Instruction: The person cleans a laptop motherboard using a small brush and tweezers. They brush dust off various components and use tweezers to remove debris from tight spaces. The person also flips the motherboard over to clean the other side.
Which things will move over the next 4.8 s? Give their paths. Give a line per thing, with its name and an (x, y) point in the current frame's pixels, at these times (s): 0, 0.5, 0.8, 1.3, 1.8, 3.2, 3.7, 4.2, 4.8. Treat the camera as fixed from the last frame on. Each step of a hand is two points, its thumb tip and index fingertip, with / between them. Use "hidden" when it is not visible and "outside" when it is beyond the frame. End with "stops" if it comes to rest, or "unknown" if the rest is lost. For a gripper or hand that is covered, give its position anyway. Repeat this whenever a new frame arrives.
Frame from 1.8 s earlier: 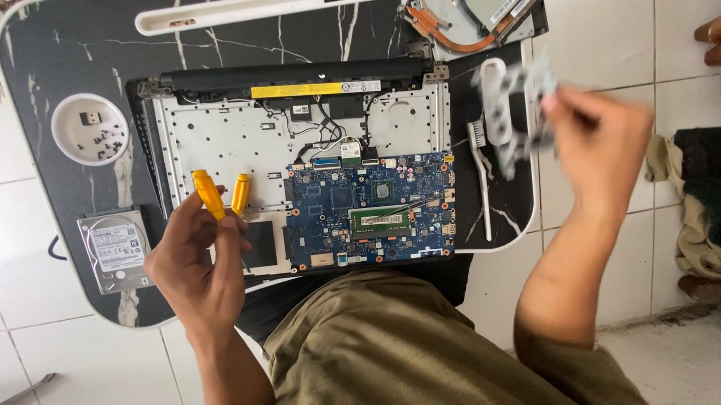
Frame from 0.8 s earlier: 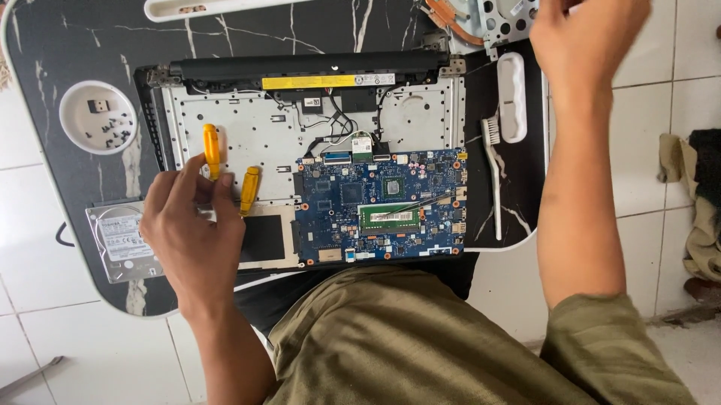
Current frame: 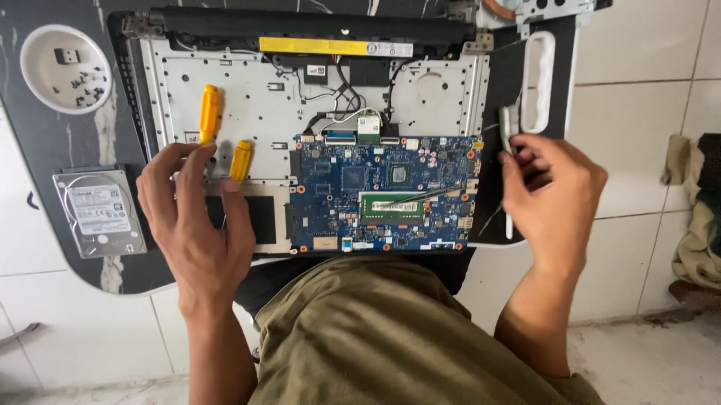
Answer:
long yellow screwdriver: (206, 137) (189, 135) stops
white toothbrush: (508, 169) (451, 186) (443, 176) (434, 190) (438, 196) (488, 130) stops
metal tweezers: (426, 197) (426, 197) (426, 197) (426, 197) (426, 197) (394, 214) (460, 188) (466, 172) (468, 174)
left hand: (221, 175)/(211, 146) (251, 176)/(234, 152) (310, 204)/(293, 173) (307, 200)/(293, 169) (306, 199)/(292, 169) (343, 208)/(353, 213) (361, 224)/(335, 184) (283, 202)/(260, 180) (283, 199)/(265, 178)
right hand: (505, 154)/(513, 139) (456, 174)/(457, 187) (449, 170)/(458, 186) (449, 182)/(450, 195) (451, 182)/(450, 197) (410, 210)/(414, 192) (442, 176)/(435, 169) (418, 167)/(431, 168) (419, 163)/(431, 169)

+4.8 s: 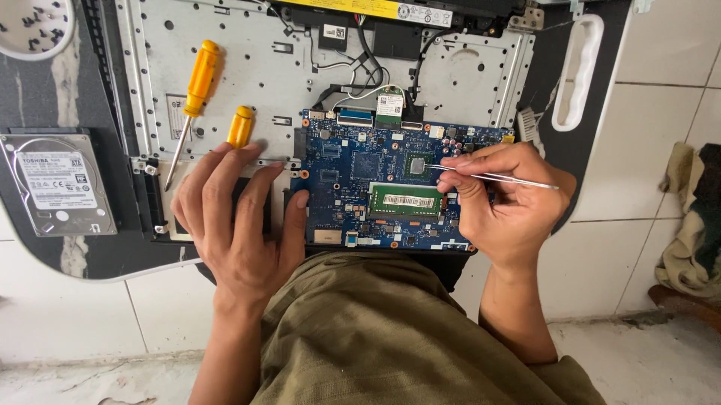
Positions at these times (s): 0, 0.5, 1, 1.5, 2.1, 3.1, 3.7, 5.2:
metal tweezers: (493, 177) (496, 172) (495, 174) (495, 174) (496, 174) (525, 179) (497, 185) (504, 174)
left hand: (300, 193)/(279, 167) (300, 193)/(280, 166) (301, 192)/(281, 165) (301, 192)/(281, 165) (302, 196)/(282, 168) (401, 157)/(405, 180) (363, 157)/(381, 164) (253, 225)/(215, 198)
right hand: (452, 163)/(463, 170) (454, 158)/(463, 167) (451, 164)/(464, 168) (451, 164)/(464, 169) (453, 163)/(466, 167) (484, 162)/(501, 168) (455, 171)/(470, 175) (463, 160)/(478, 165)

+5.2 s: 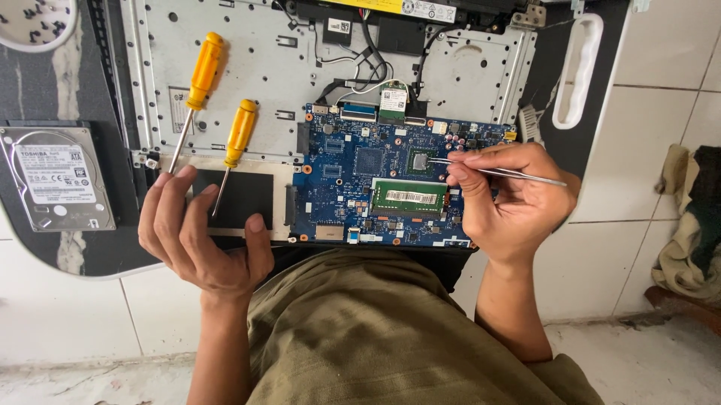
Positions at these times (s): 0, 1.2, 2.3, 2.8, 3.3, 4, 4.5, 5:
metal tweezers: (498, 171) (499, 168) (500, 160) stops
right hand: (458, 157)/(473, 161) (456, 155)/(470, 160) (457, 147)/(473, 151) (457, 138)/(471, 145) stops

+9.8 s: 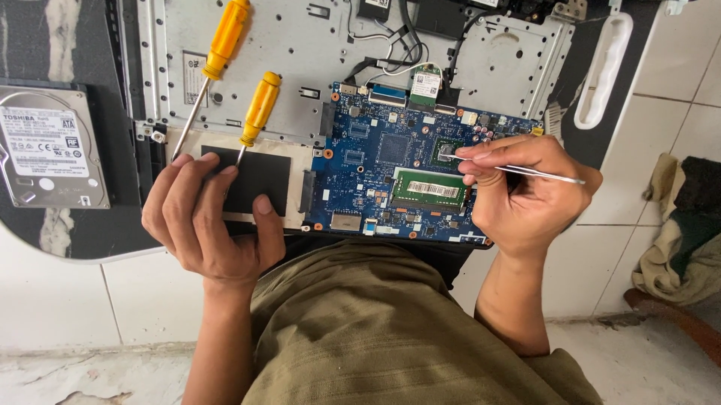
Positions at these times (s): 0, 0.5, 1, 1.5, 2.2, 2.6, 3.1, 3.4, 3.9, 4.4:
white toothbrush: (553, 121) (553, 121) (553, 121) (553, 121) (553, 121) (553, 121) (553, 121) (553, 121) (553, 121) (566, 160)
metal tweezers: (514, 169) (515, 171) (519, 174) (518, 176) (525, 175) (524, 171) (523, 168) (523, 170) (629, 172) (586, 186)
left hand: (257, 199)/(229, 173) (257, 200)/(231, 172) (258, 199)/(231, 171) (257, 199)/(232, 170) (258, 198)/(234, 169) (259, 198)/(235, 169) (260, 196)/(235, 165) (260, 196)/(236, 165) (259, 198)/(234, 166) (274, 198)/(245, 166)
right hand: (479, 140)/(479, 160) (485, 145)/(478, 161) (472, 153)/(487, 161) (465, 154)/(481, 164) (489, 145)/(489, 165) (486, 145)/(489, 162) (488, 141)/(488, 159) (473, 151)/(491, 160) (564, 149)/(603, 145) (574, 169)/(573, 164)

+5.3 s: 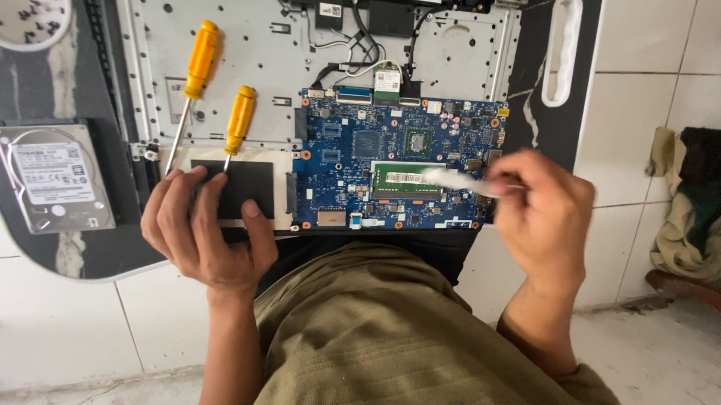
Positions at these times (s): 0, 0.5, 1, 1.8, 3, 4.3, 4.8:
white toothbrush: (479, 186) (461, 163) (479, 145) (449, 154) (488, 142) (472, 115) (445, 168)
metal tweezers: (507, 188) (491, 165) (511, 152) (478, 153) (523, 152) (510, 126) (476, 167)
right hand: (501, 171)/(501, 179) (448, 167)/(493, 167) (474, 145)/(508, 154) (442, 145)/(466, 138) (467, 142)/(499, 139) (462, 117)/(484, 127) (455, 149)/(460, 156)

